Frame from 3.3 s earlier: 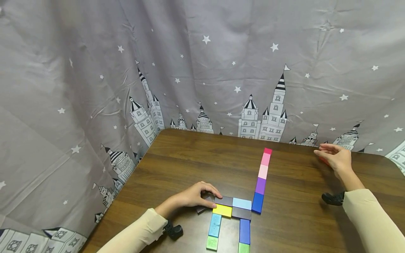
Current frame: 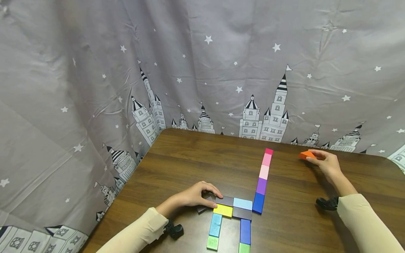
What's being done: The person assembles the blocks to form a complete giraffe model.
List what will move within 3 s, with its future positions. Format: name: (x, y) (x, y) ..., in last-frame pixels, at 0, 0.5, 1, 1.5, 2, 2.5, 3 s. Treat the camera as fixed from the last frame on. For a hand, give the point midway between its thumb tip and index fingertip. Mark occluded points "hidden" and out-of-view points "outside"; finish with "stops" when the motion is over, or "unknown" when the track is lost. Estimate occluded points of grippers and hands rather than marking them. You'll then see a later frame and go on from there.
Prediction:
orange triangular block: (308, 155) (296, 153) (286, 153) (282, 155) stops
right hand: (299, 154) (288, 152) (279, 152) (275, 154) stops

